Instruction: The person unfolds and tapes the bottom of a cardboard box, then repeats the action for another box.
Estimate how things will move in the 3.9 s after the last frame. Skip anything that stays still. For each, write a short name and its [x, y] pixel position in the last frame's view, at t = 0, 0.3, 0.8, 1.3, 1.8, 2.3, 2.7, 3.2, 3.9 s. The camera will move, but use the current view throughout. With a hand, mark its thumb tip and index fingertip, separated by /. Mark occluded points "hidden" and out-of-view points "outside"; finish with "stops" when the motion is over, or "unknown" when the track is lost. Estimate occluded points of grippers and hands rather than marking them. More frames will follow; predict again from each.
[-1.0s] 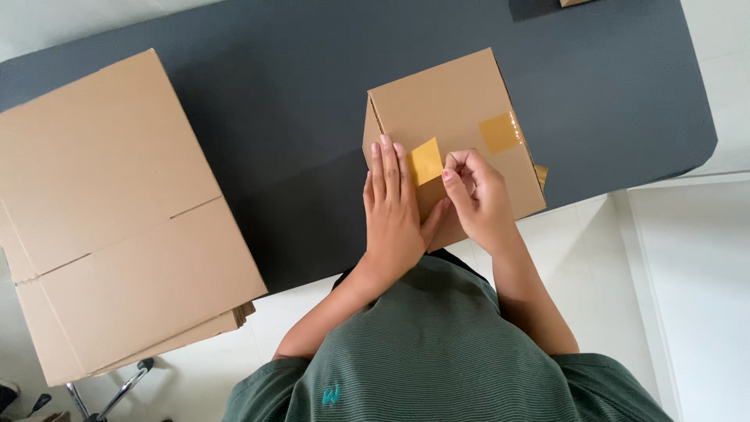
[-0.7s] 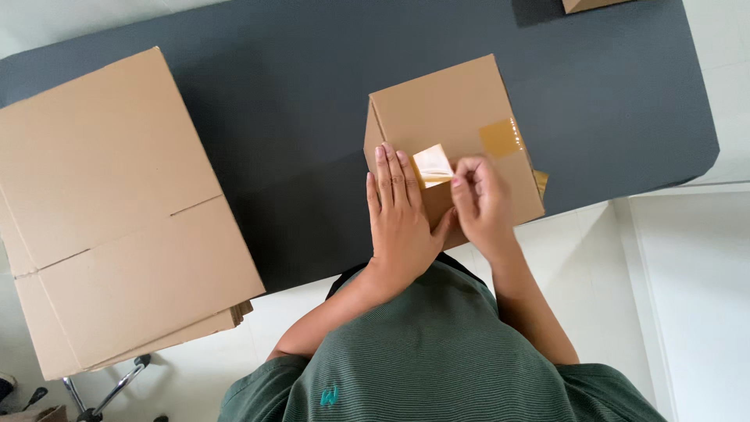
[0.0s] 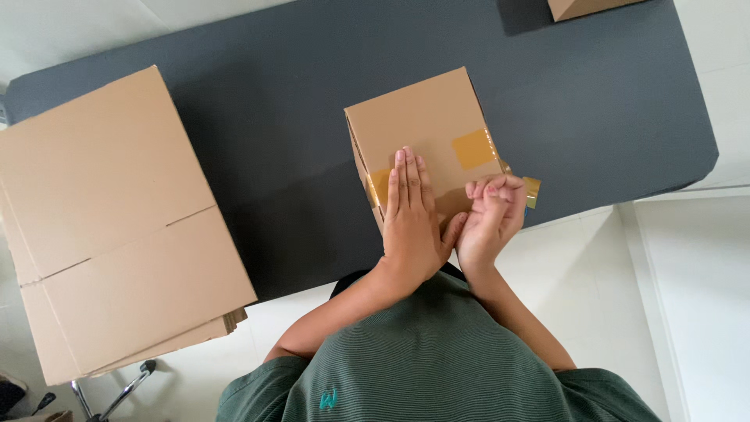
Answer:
taped cardboard box: [424, 155] [425, 158] [416, 170] [361, 198] [356, 195] [360, 197] [362, 199] [451, 104] [590, 16]
left hand: [463, 218]/[420, 159] [445, 215]/[455, 170] [409, 210]/[385, 161] [440, 200]/[424, 168] [325, 213]/[301, 191] [292, 208]/[280, 198] [289, 196]/[308, 187] [395, 151]/[393, 132] [498, 37]/[503, 35]
right hand: [492, 187]/[491, 190] [477, 179]/[480, 177] [488, 165]/[485, 168] [437, 165]/[429, 159] [400, 190]/[420, 154] [420, 177]/[429, 162] [468, 173]/[453, 173] [559, 135]/[536, 135] [687, 21]/[651, 28]

